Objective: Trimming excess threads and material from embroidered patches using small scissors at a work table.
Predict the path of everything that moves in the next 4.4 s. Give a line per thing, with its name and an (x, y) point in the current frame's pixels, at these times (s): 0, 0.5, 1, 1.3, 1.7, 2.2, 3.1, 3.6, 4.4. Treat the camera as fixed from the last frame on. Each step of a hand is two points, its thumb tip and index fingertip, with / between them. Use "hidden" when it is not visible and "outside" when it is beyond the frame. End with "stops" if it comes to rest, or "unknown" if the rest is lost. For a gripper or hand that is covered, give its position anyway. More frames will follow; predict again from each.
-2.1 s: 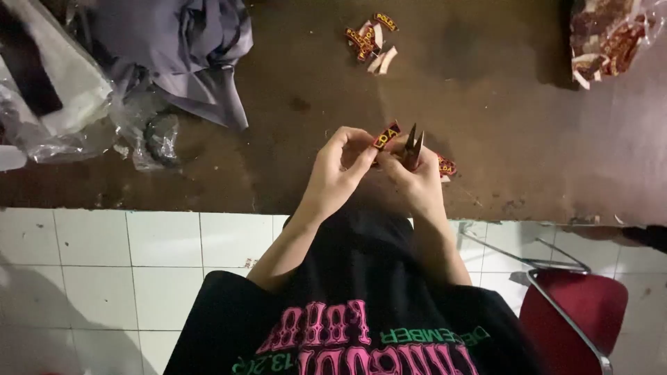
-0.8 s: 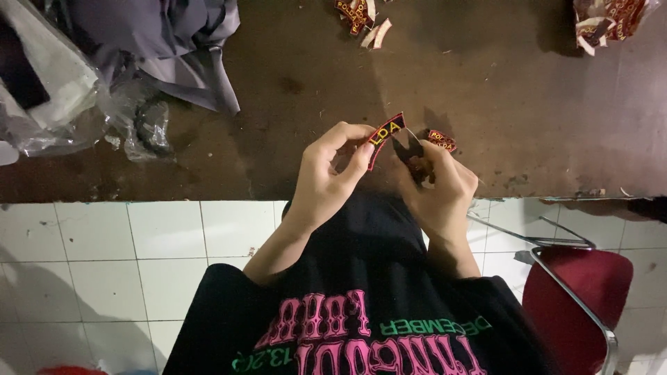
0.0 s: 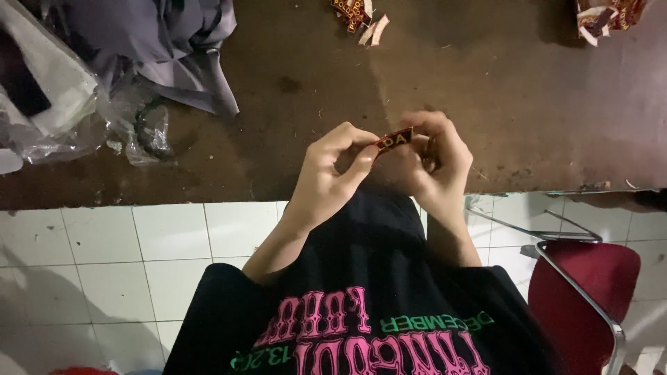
curved red and black POLDA embroidered patch: (386, 143) (385, 135) (388, 136) (385, 134) (390, 136) (389, 136) (403, 141) (395, 133) (392, 137)
small metal thread snips: (427, 156) (410, 160) (424, 175) (408, 152) (408, 144) (407, 151) (442, 133) (404, 162) (401, 163)
left hand: (375, 149)/(383, 145) (366, 141)/(374, 137) (368, 144)/(374, 133) (367, 143)/(375, 134) (384, 149)/(391, 135) (372, 147)/(378, 141) (375, 148)/(383, 151) (366, 140)/(372, 146) (366, 141)/(371, 153)
right hand: (400, 145)/(404, 122) (390, 157)/(410, 145) (395, 166)/(429, 154) (389, 157)/(413, 147) (392, 155)/(407, 147) (393, 160)/(408, 154) (421, 142)/(419, 141) (386, 165)/(409, 152) (384, 176)/(399, 155)

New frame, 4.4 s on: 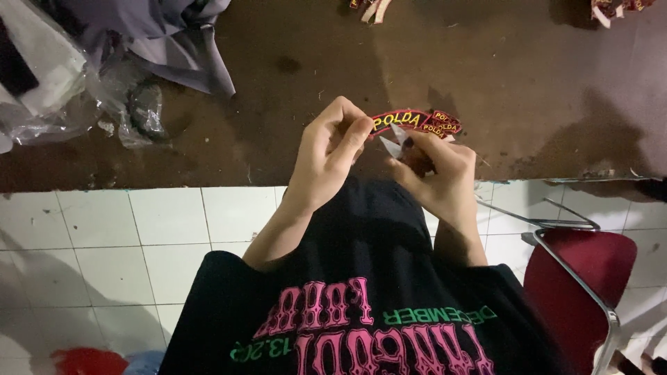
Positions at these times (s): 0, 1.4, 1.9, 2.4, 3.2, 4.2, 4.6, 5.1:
small metal thread snips: (404, 147) (404, 142) (394, 140) (398, 142) (453, 131) (407, 138) (410, 140) (403, 141)
left hand: (369, 123)/(373, 136) (373, 128)/(379, 118) (368, 130)/(375, 126) (370, 133)/(377, 129) (372, 137)/(381, 128) (378, 127)/(382, 123) stops
right hand: (386, 161)/(402, 139) (392, 144)/(411, 137) (378, 143)/(398, 133) (380, 154)/(399, 132) (430, 133)/(439, 126) (394, 145)/(413, 132) (398, 145)/(403, 135) (392, 147)/(403, 136)

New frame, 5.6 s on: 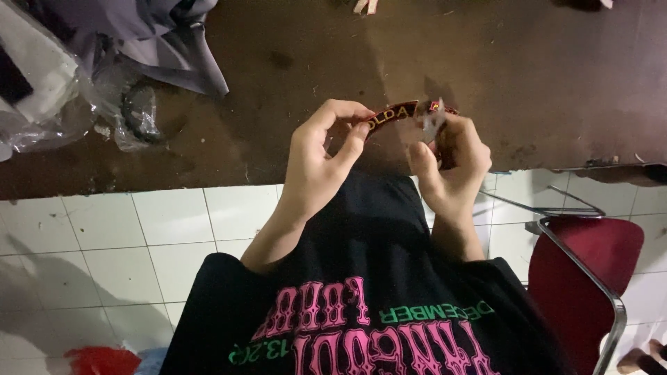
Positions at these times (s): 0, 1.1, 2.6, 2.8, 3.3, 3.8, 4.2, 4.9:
small metal thread snips: (432, 129) (415, 136) (412, 136) (414, 136) (403, 137) (399, 140) (401, 139) (421, 129)
left hand: (363, 123)/(370, 115) (370, 123)/(375, 118) (372, 129)/(379, 120) (371, 130)/(380, 121) (372, 131)/(376, 121) (369, 130)/(375, 125) (368, 129)/(377, 127) (381, 129)/(384, 125)
right hand: (416, 140)/(427, 125) (396, 133)/(403, 113) (396, 144)/(412, 133) (391, 143)/(412, 129) (386, 142)/(403, 134) (384, 153)/(402, 132) (387, 152)/(401, 136) (410, 129)/(399, 126)

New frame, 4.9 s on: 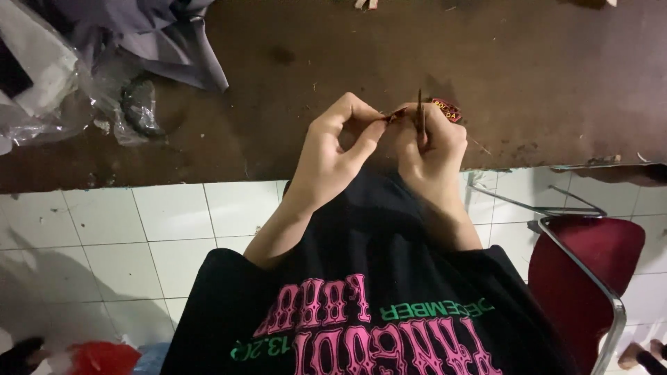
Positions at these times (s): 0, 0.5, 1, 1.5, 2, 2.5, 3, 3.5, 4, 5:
curved red and black POLDA embroidered patch: (387, 120) (373, 116) (373, 124) (382, 126) (366, 137) (391, 121) (387, 131) (400, 134) (399, 107) (395, 103)
small metal thread snips: (421, 125) (406, 138) (404, 142) (427, 136) (428, 133) (457, 121) (443, 115) (444, 124) (421, 140) (406, 129)
left hand: (380, 124)/(383, 120) (367, 124)/(377, 116) (367, 127)/(381, 124) (376, 130)/(387, 131) (380, 135)/(382, 130) (380, 125)/(394, 122) (377, 130)/(391, 133) (393, 133)/(404, 136) (377, 117)/(396, 105) (379, 113)/(392, 113)
right hand: (410, 125)/(399, 121) (388, 144)/(406, 133) (386, 145)/(403, 134) (384, 127)/(401, 123) (390, 122)/(394, 131) (413, 109)/(414, 111) (425, 97)/(423, 109) (418, 106)/(418, 130) (399, 143)/(423, 123) (391, 137)/(410, 119)

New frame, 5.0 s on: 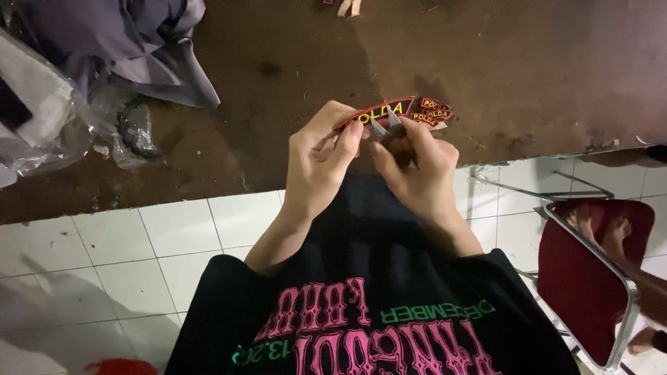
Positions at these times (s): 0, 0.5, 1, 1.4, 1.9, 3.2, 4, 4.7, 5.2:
small metal thread snips: (392, 134) (390, 136) (399, 140) (396, 139) (417, 126) (399, 143) (389, 138) (393, 141) (402, 129)
right hand: (378, 143)/(394, 125) (371, 140)/(393, 125) (379, 153)/(401, 133) (378, 150)/(399, 142) (403, 131)/(420, 121) (382, 148)/(404, 136) (374, 150)/(388, 140) (380, 146)/(390, 135) (386, 147)/(402, 129)

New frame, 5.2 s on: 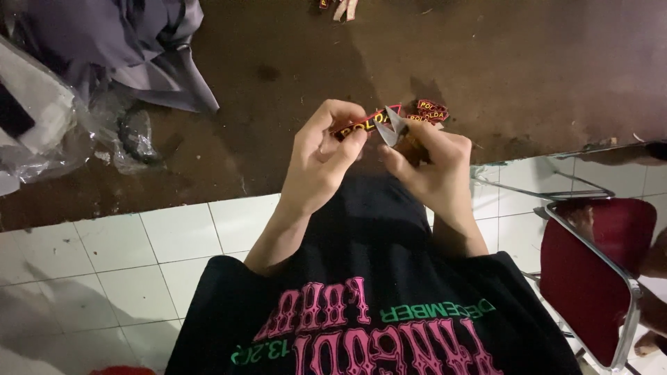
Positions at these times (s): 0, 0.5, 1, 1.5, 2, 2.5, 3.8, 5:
curved red and black POLDA embroidered patch: (368, 123) (370, 115) (376, 132) (366, 134) (366, 131) (366, 128) (378, 119) (379, 111)
small metal thread snips: (396, 130) (390, 137) (438, 129) (404, 138) (416, 142) (401, 135) (456, 114) (391, 137)
left hand: (363, 132)/(370, 117) (365, 122)/(366, 111) (385, 139)/(385, 129) (374, 139)/(380, 133) (370, 136)/(375, 129) (372, 133)/(378, 128) (351, 119)/(360, 122) (363, 125)/(369, 114)
right hand: (381, 148)/(396, 130) (373, 154)/(388, 137) (398, 131)/(397, 121) (382, 142)/(393, 116) (395, 140)/(400, 122) (387, 149)/(403, 132) (424, 105)/(403, 114) (376, 145)/(396, 135)

